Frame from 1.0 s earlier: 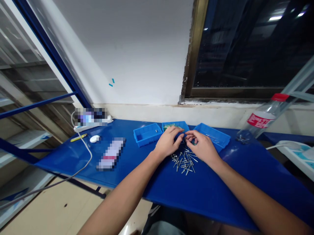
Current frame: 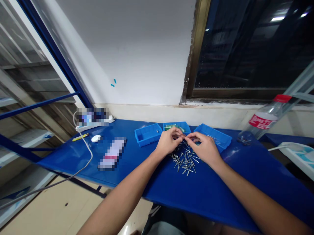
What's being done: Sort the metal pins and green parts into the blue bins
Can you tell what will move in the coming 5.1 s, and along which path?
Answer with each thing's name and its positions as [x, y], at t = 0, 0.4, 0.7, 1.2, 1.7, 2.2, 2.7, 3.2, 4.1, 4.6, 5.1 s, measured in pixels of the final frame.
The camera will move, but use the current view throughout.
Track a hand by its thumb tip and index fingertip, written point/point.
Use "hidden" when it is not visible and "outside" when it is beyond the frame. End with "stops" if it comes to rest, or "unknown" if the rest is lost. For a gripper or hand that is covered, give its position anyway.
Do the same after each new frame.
left hand: [184, 138]/[183, 136] [184, 140]/[182, 135] [185, 138]/[185, 127] [185, 139]/[183, 126] [180, 134]/[183, 129] [183, 135]/[185, 132] [182, 138]/[183, 129] [187, 143]/[188, 131] [188, 140]/[187, 131] [185, 141]/[185, 130] [184, 138]/[184, 129]
right hand: [187, 139]/[186, 139] [187, 138]/[187, 136] [189, 141]/[185, 133] [185, 141]/[184, 139] [185, 147]/[182, 146] [190, 139]/[186, 135] [187, 139]/[185, 134] [188, 137]/[188, 134] [188, 140]/[186, 139] [188, 137]/[186, 138] [190, 135]/[189, 136]

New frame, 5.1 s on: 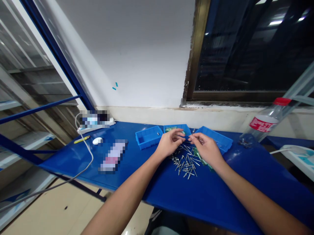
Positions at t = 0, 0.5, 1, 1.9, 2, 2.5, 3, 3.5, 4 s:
left hand: [184, 141]/[185, 131] [185, 152]/[191, 152] [183, 146]/[188, 143] [190, 143]/[190, 139] [189, 144]/[191, 140] [183, 145]/[189, 143] [185, 143]/[187, 136] [191, 142]/[191, 136] [186, 143]/[185, 127]
right hand: [191, 137]/[190, 138] [195, 132]/[193, 137] [189, 140]/[188, 140] [191, 143]/[189, 142] [191, 143]/[189, 142] [189, 143]/[189, 139] [191, 143]/[186, 136] [192, 141]/[191, 141] [189, 141]/[188, 138]

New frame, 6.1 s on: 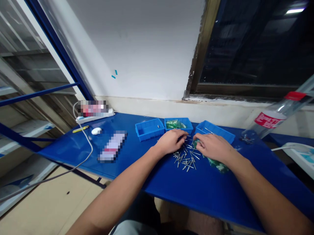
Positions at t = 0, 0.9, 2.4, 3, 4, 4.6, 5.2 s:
small green part: [196, 142] [188, 132] [188, 131] [174, 123] hidden hidden hidden
left hand: [186, 138]/[190, 136] [191, 139]/[188, 124] [187, 135]/[191, 130] [176, 123]/[179, 121] [185, 130]/[182, 124] [187, 131]/[190, 127] [191, 133]/[191, 129]
right hand: [201, 143]/[196, 141] [190, 134]/[192, 129] [195, 132]/[191, 129] [192, 131]/[191, 132] [185, 148]/[181, 146] [190, 136]/[191, 131] [191, 135]/[190, 135]

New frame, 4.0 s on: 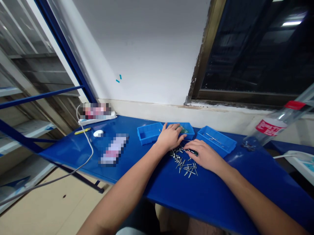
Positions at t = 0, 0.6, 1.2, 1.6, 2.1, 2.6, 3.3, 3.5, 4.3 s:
thin metal pin: hidden [192, 136] [190, 136] [190, 137] [191, 138] [192, 136] [201, 127] [209, 127] [195, 134]
left hand: [186, 135]/[184, 129] [189, 135]/[192, 132] [192, 138]/[193, 134] [191, 143]/[186, 141] [190, 137]/[181, 133] [195, 140]/[188, 138] [192, 142]/[192, 138] [192, 150]/[192, 145] [182, 145]/[188, 144]
right hand: [187, 152]/[183, 151] [192, 141]/[193, 136] [193, 140]/[192, 139] [193, 139]/[191, 139] [194, 139]/[193, 141] [192, 141]/[193, 141] [199, 133]/[197, 134] [205, 131]/[203, 132] [198, 133]/[195, 135]

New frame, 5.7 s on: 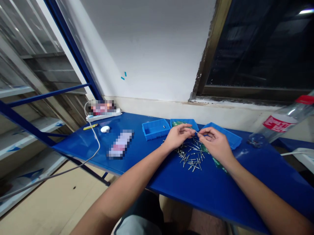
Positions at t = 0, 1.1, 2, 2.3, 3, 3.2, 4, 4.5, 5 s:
thin metal pin: [197, 133] [196, 132] [193, 134] [194, 133] [194, 133] [194, 134] [217, 126] [209, 127] [195, 133]
left hand: [195, 132]/[193, 127] [194, 135]/[193, 123] [193, 138]/[196, 128] [194, 132]/[196, 134] [194, 135]/[188, 129] [194, 135]/[190, 125] [198, 150]/[198, 143] [189, 145]/[194, 145] [195, 134]/[194, 131]
right hand: [197, 135]/[200, 134] [198, 132]/[198, 134] [196, 135]/[194, 135] [197, 135]/[196, 135] [197, 134]/[194, 135] [194, 137]/[191, 137] [214, 125]/[211, 130] [209, 126]/[205, 130] [194, 137]/[195, 136]

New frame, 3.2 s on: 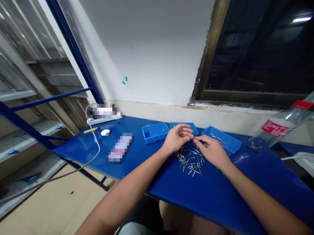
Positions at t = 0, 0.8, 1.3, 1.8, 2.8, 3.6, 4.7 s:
thin metal pin: [194, 138] [217, 130] [209, 131] [195, 137] [193, 141] [195, 137] [206, 131]
left hand: [194, 139]/[190, 129] [199, 154]/[198, 147] [190, 149]/[195, 149] [195, 138]/[194, 135] [192, 145]/[195, 132] [196, 138]/[191, 127] [198, 155]/[200, 150]
right hand: [194, 141]/[192, 141] [214, 129]/[211, 134] [208, 130]/[205, 134] [194, 141]/[195, 140] [195, 141]/[194, 142] [193, 141]/[192, 143] [207, 131]/[204, 133]

